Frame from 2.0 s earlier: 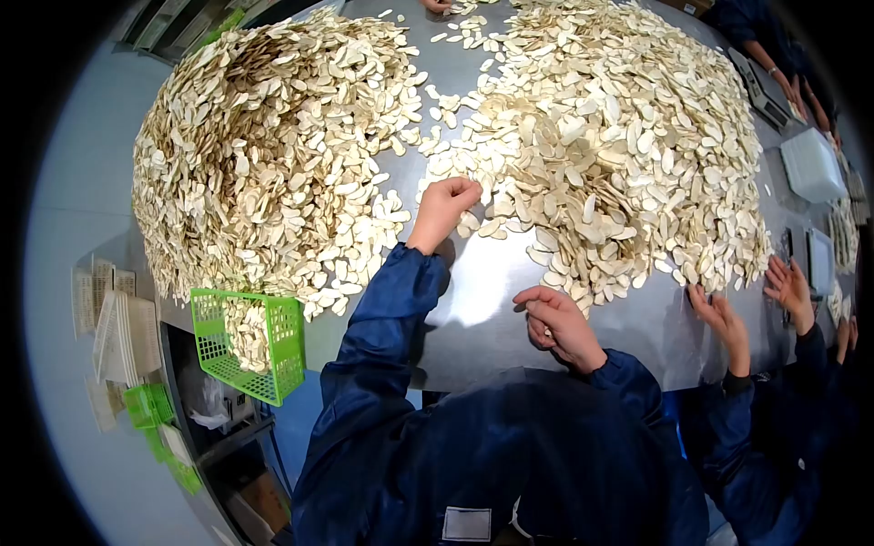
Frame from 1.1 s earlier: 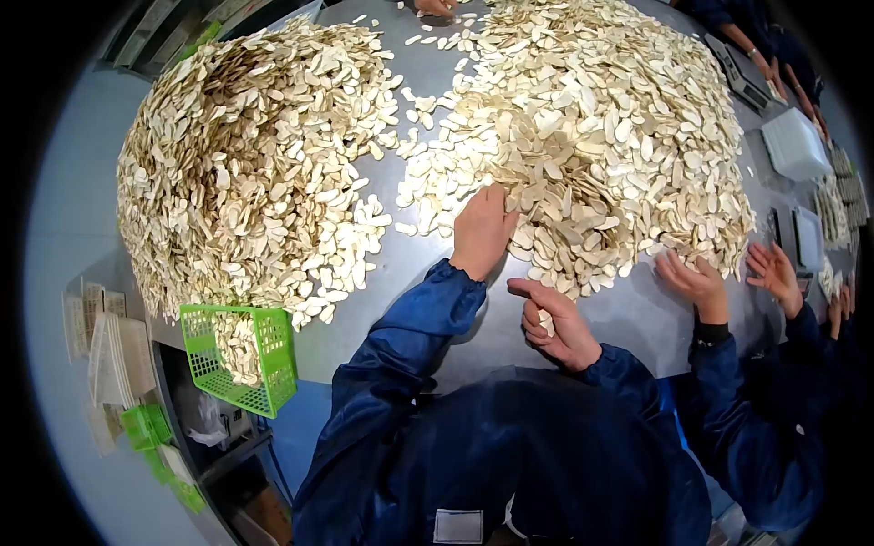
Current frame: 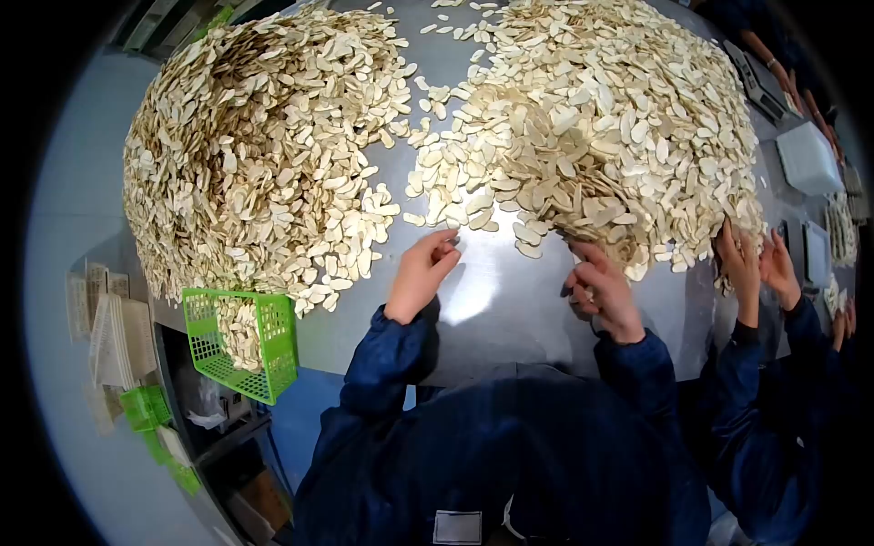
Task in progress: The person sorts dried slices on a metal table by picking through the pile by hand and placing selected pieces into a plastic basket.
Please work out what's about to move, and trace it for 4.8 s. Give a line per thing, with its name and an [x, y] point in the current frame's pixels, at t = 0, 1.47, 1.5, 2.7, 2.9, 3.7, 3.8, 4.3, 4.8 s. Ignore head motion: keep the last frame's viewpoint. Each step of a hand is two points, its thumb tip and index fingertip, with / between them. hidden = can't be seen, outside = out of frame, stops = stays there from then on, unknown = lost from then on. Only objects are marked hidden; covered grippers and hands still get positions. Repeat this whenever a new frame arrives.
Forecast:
handful of dried slices: hidden [571, 344] [570, 342] [549, 325] [542, 337] [539, 340] [538, 339] [536, 315] [546, 326]
left hand: [455, 254]/[453, 237] [574, 304]/[567, 291] [575, 319]/[570, 303] [532, 303]/[530, 280] [461, 234]/[445, 210] [451, 188]/[449, 177] [454, 194]/[452, 186] [497, 243]/[496, 240] [455, 166]/[450, 162]
right hand: [579, 269]/[571, 246] [582, 306]/[553, 318] [584, 303]/[553, 314] [554, 290]/[529, 296] [530, 311]/[519, 324] [523, 315]/[514, 323] [523, 313]/[513, 321] [534, 278]/[512, 289] [538, 300]/[531, 313]

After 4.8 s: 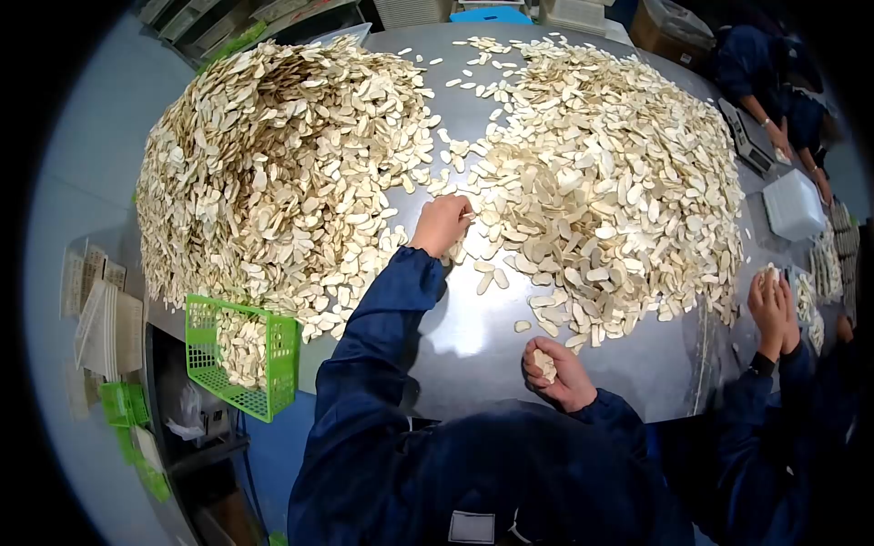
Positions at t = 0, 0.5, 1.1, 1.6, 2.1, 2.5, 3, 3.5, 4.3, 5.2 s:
handful of dried slices: [544, 364] [530, 365] [535, 380] [541, 368] [542, 356] [536, 369] [536, 374] [537, 370] [543, 380] [519, 377]
left hand: [470, 217]/[465, 213] [462, 269]/[451, 244] [472, 278]/[473, 265] [507, 276]/[500, 271] [514, 287]/[516, 265] [537, 238]/[540, 235] [492, 282]/[484, 280] [485, 289]/[484, 284] [557, 288]/[561, 251] [566, 253]/[560, 215]
right hand: [537, 342]/[531, 353] [525, 338]/[513, 350] [526, 357]/[517, 368] [538, 341]/[522, 348] [557, 326]/[525, 326] [542, 342]/[523, 348] [537, 352]/[520, 355] [538, 348]/[522, 352] [535, 361]/[526, 370] [510, 358]/[501, 365]

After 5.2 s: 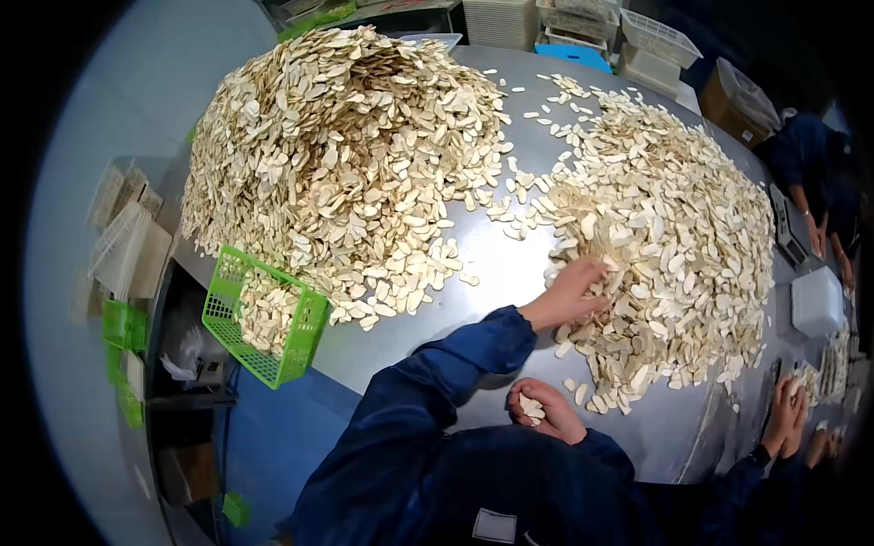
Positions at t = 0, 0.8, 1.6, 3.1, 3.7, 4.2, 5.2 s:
handful of dried slices: [531, 408] [521, 402] [504, 402] [507, 403] [511, 396] stops
small batch of dried slices: hidden hidden [462, 298] [479, 303] stops
left hand: [603, 304]/[605, 267] [566, 295]/[577, 268] [443, 331]/[436, 306] [441, 321]/[429, 321] [440, 315]/[433, 306] [468, 329]/[462, 324] [501, 319]/[496, 316]
right hand: [527, 389]/[517, 393] [513, 383]/[508, 395] [492, 387]/[486, 395] [495, 385]/[485, 393] [505, 373]/[493, 389] stops

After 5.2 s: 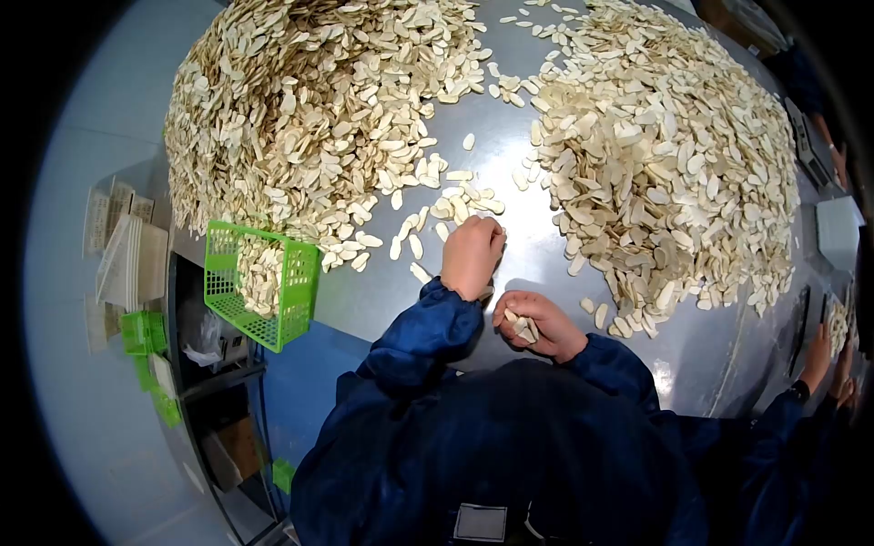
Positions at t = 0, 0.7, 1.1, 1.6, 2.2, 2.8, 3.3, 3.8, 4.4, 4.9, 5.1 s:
handful of dried slices: [522, 326] [539, 309] [548, 311] [545, 312] [544, 312] [543, 313] [534, 321] [545, 317] [660, 335] [560, 339] [536, 358]
left hand: [500, 236]/[495, 235] [516, 237]/[508, 232] [511, 250]/[506, 226] [458, 239]/[458, 223] [478, 212]/[479, 204] [477, 217]/[475, 210] [486, 229]/[472, 208] [444, 185]/[441, 164] [526, 374]/[546, 370] [525, 348]/[529, 321] [453, 307]/[437, 275]
right hand: [509, 303]/[500, 315] [532, 281]/[518, 289] [545, 279]/[532, 287] [537, 286]/[527, 303] [535, 285]/[525, 300] [537, 288]/[526, 302] [536, 282]/[507, 297] [540, 292]/[521, 300] [672, 307]/[661, 306] [566, 305]/[539, 315] [523, 331]/[509, 340]

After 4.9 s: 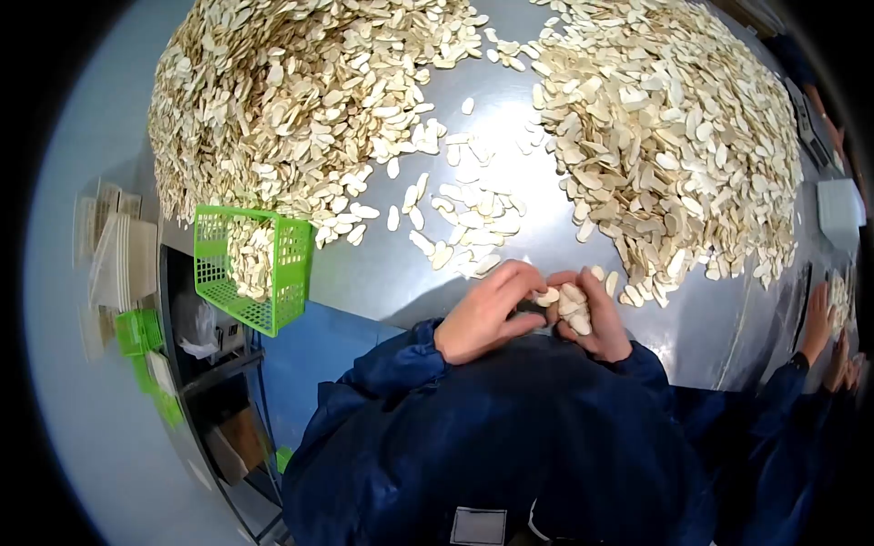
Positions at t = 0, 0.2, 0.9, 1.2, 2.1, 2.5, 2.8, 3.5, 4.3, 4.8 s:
handful of dried slices: [574, 308] [550, 328] [566, 294] [543, 306] [532, 324] [534, 311] [526, 296] [533, 319] stops
small batch of dried slices: [475, 222] [475, 222] [475, 222] [475, 222] [497, 179] [507, 178] hidden hidden hidden hidden
left hand: [540, 318]/[544, 289] [458, 277]/[440, 243] [442, 210]/[444, 202] [453, 215]/[449, 212] [476, 211]/[466, 186] [434, 185]/[426, 183] [461, 237]/[455, 222] [557, 246]/[569, 217] [553, 231]/[554, 197] [510, 142]/[505, 136]
right hand: [579, 273]/[551, 284] [535, 300]/[520, 311] [561, 265]/[533, 245] [528, 279]/[505, 276] [507, 301]/[501, 315] [513, 284]/[505, 299] [518, 263]/[499, 285] [512, 297]/[507, 316] stops

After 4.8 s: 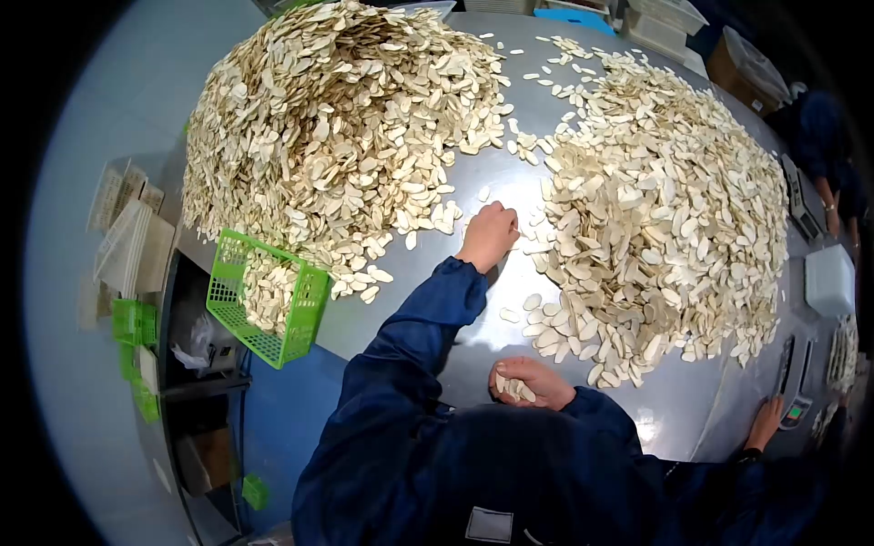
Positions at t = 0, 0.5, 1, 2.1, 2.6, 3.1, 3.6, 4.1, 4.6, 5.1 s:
handful of dried slices: [515, 389] [511, 360] hidden hidden hidden hidden hidden hidden hidden hidden
small batch of dried slices: hidden hidden hidden [415, 217] [452, 250] [446, 254] [447, 262] [441, 258] stops
left hand: [516, 232]/[512, 226] [468, 352]/[475, 336] [426, 414]/[436, 398] [422, 234]/[404, 207] [406, 260]/[410, 237] [415, 262]/[410, 248] [426, 306]/[426, 276] [417, 319]/[421, 302] [444, 353]/[451, 340] [421, 334]/[421, 321]
right hand: [499, 367]/[495, 384] [508, 326]/[494, 329] [294, 268]/[302, 272] [520, 281]/[532, 256] [514, 285]/[520, 256] [512, 287]/[512, 264] [507, 286]/[499, 274] [505, 283]/[500, 271] [476, 306]/[474, 299] [473, 306]/[482, 299]

